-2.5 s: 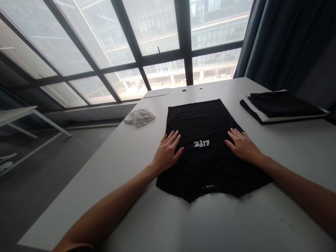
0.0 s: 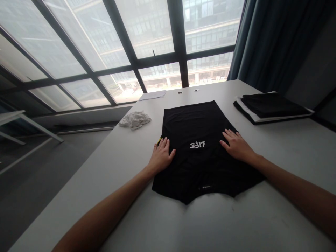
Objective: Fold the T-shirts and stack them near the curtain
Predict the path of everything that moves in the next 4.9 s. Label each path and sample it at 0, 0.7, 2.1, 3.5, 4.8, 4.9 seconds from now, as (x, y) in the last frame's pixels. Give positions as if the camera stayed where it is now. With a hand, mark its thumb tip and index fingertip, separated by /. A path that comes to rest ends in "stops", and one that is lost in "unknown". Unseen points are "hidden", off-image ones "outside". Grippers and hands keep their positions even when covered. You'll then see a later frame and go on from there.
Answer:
left hand: (175, 150)/(170, 140) (175, 149)/(171, 140) (162, 140)/(163, 138) (166, 143)/(167, 134) (180, 155)/(175, 140) (181, 155)/(178, 138)

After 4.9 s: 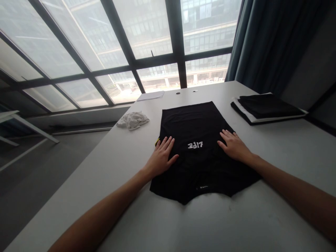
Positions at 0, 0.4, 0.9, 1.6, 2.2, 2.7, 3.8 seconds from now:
black T-shirt with yellow and white print: (197, 148) (197, 148) (197, 148) (197, 148) (197, 143) (197, 137) (194, 129)
left hand: (179, 156)/(176, 139) (185, 169)/(191, 153) (184, 168)/(191, 155) (168, 204)/(175, 196) (166, 175)/(170, 174) (168, 145)/(168, 148) (165, 126)/(161, 127)
right hand: (218, 141)/(219, 133) (218, 141)/(219, 133) (218, 140)/(215, 131) (242, 189)/(229, 178) (242, 170)/(237, 172) (223, 138)/(223, 141) (222, 115)/(223, 115)

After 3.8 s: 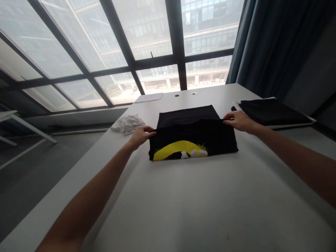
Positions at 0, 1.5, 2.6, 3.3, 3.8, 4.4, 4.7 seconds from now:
left hand: (160, 133)/(156, 134) (174, 147)/(174, 139) (163, 129)/(166, 125) (178, 138)/(177, 130) (188, 146)/(188, 136) (173, 140)/(172, 133) (160, 151)/(164, 143)
right hand: (221, 122)/(222, 122) (216, 143)/(213, 134) (217, 120)/(216, 119) (205, 131)/(204, 124) (207, 134)/(208, 128) (208, 132)/(207, 127) (226, 129)/(219, 127)

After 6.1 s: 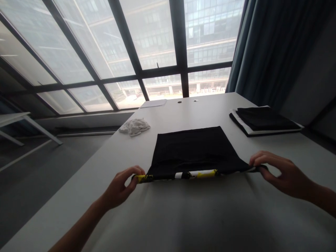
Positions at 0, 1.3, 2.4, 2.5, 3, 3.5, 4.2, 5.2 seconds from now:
black T-shirt with yellow and white print: (192, 155) (192, 143) stops
left hand: (138, 177)/(142, 178) (162, 131)/(162, 130) (175, 136)/(172, 131) (173, 135)/(170, 131) (190, 142)/(188, 135) (181, 137)/(179, 132) (170, 134)/(167, 131) (186, 139)/(186, 134)
right hand: (259, 169)/(254, 168) (214, 123)/(214, 123) (207, 131)/(209, 126) (210, 130)/(212, 126) (193, 139)/(194, 133) (203, 131)/(203, 126) (210, 131)/(211, 127) (193, 139)/(192, 133)

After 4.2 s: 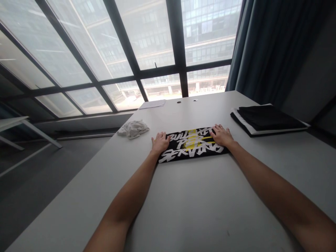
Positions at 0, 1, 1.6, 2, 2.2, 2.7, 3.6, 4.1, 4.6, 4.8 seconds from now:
left hand: (170, 136)/(166, 132) (187, 141)/(186, 135) (178, 139)/(176, 134) (160, 135)/(156, 135) (159, 140)/(153, 147) (163, 148)/(157, 149) (155, 162)/(154, 164) (149, 156)/(150, 156) (155, 157)/(157, 150) (164, 166)/(164, 153)
right hand: (211, 132)/(212, 127) (194, 140)/(193, 134) (208, 133)/(209, 128) stops

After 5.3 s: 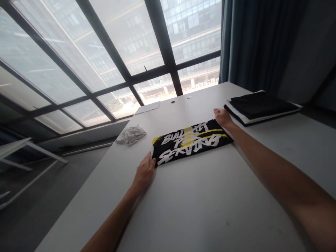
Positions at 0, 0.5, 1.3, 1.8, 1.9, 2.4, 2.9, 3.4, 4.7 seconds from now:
black T-shirt with yellow and white print: (190, 143) (191, 142) (192, 140) (202, 137) (202, 137) (206, 132) (208, 133) (208, 133) (204, 135)
left hand: (154, 158)/(152, 151) (159, 147)/(153, 142) (163, 141)/(164, 132) (205, 143)/(203, 125) (205, 147)/(205, 129) (204, 139)/(208, 127) (212, 144)/(218, 135) (216, 145)/(217, 138) (193, 150)/(201, 149)
right hand: (214, 110)/(211, 115) (209, 111)/(209, 117) (188, 130)/(185, 132) unknown

